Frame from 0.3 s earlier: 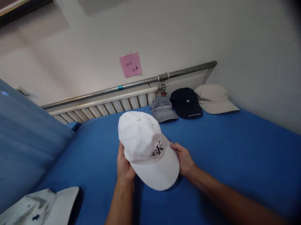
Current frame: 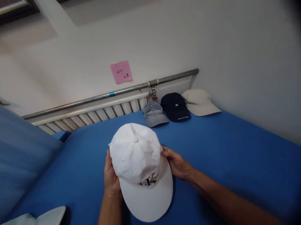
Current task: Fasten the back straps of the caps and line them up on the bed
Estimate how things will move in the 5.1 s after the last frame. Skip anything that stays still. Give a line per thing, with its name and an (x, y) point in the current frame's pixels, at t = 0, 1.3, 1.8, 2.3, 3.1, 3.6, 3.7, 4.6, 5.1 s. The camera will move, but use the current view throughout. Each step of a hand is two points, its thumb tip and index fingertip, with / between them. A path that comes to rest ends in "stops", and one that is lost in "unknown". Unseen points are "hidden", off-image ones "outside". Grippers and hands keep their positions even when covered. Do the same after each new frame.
white CK logo cap: (140, 166) (166, 172) (158, 175) (149, 171) (154, 162) (153, 163) (153, 163) (136, 150) (130, 149)
right hand: (162, 152)/(156, 150) (183, 129)/(160, 141) (168, 134)/(157, 140) (162, 142)/(156, 145) (166, 138)/(162, 138) (166, 138)/(162, 139) (166, 137)/(163, 138) (156, 147)/(154, 152) (149, 159)/(150, 157)

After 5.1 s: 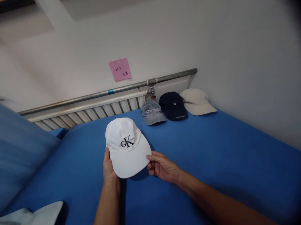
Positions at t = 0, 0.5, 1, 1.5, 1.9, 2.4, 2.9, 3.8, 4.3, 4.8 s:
white CK logo cap: (127, 146) (128, 125) (128, 113) (130, 116) stops
pale cap with polo pony logo: (31, 216) (31, 216) (31, 216) (31, 216) (31, 216) (31, 216) (31, 216) (142, 131) (151, 157) (150, 162)
left hand: (108, 147)/(116, 142) (117, 147)/(121, 146) (122, 147)/(126, 146) (123, 147)/(126, 146) (123, 146)/(126, 146) (112, 153)/(114, 153) (54, 223)/(58, 217) (124, 163)/(124, 158) (124, 142)/(122, 137) (151, 184)/(150, 176)
right hand: (145, 156)/(146, 155) (139, 135)/(141, 135) (134, 121)/(136, 121) (138, 125)/(139, 125) (142, 134)/(142, 130) (137, 156)/(135, 155) (139, 157)/(136, 157) (162, 137)/(160, 131) (163, 144)/(163, 144) (164, 144)/(162, 145)

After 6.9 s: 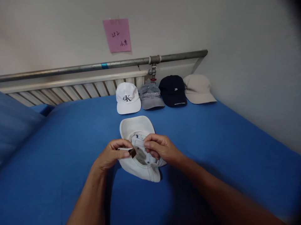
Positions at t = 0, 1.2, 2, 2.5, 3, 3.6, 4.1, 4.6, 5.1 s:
left hand: (130, 154)/(131, 149) (133, 150)/(132, 150) (135, 149)/(134, 147) (134, 147)/(132, 146) (135, 145)/(133, 144) (136, 150)/(134, 147) (136, 149)/(134, 148) (136, 148)/(133, 148) (138, 150)/(135, 149)
right hand: (144, 144)/(146, 148) (142, 152)/(142, 153) (139, 151)/(142, 153) (140, 149)/(142, 152) (142, 150)/(140, 149) (144, 155)/(142, 146) (145, 155)/(144, 147) (144, 155)/(144, 147) (142, 155)/(144, 150)

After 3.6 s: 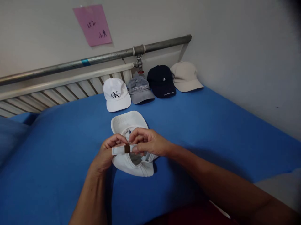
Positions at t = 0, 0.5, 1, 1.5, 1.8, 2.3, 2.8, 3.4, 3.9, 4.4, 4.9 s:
pale cap with polo pony logo: (133, 145) (133, 146) (133, 145) (133, 146) (133, 146) (132, 147) (132, 147) (131, 148) (131, 148) (130, 150) (128, 149)
left hand: (125, 145)/(125, 143) (126, 145)/(124, 144) (126, 144)/(123, 144) (128, 145)/(126, 145) (128, 144)/(126, 144) (121, 147)/(122, 150) (122, 152)/(117, 153) (121, 156)/(114, 158) (123, 158)/(123, 154) (124, 153)/(127, 144) (122, 147)/(121, 137)
right hand: (133, 150)/(131, 141) (135, 150)/(133, 141) (133, 149)/(133, 142) (132, 150)/(133, 145) (128, 151)/(131, 145) (129, 155)/(134, 152) (128, 155)/(134, 152) (126, 155)/(135, 155) (135, 150)/(141, 148) (135, 147)/(140, 146) (131, 153)/(131, 151)

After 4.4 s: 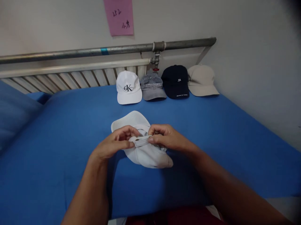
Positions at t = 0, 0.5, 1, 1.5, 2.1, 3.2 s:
left hand: (135, 144)/(139, 135) (135, 137)/(134, 128) (138, 139)/(135, 130) (141, 137)/(136, 130) (140, 136)/(135, 130) (146, 145)/(143, 146)
right hand: (147, 140)/(152, 140) (143, 144)/(143, 143) (146, 139)/(150, 142) (145, 138)/(146, 144) (145, 138)/(145, 140) (152, 142)/(153, 142)

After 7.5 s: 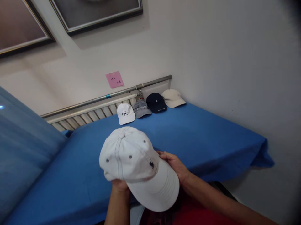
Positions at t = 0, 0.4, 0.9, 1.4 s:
pale cap with polo pony logo: (137, 166) (145, 152) (151, 140) (140, 131)
left hand: (113, 156)/(125, 149) (124, 147)/(125, 140) (124, 155)/(124, 153) (113, 164)/(111, 163)
right hand: (158, 157)/(153, 153) (160, 151)/(157, 152) (165, 144)/(163, 141) (152, 136)/(151, 132)

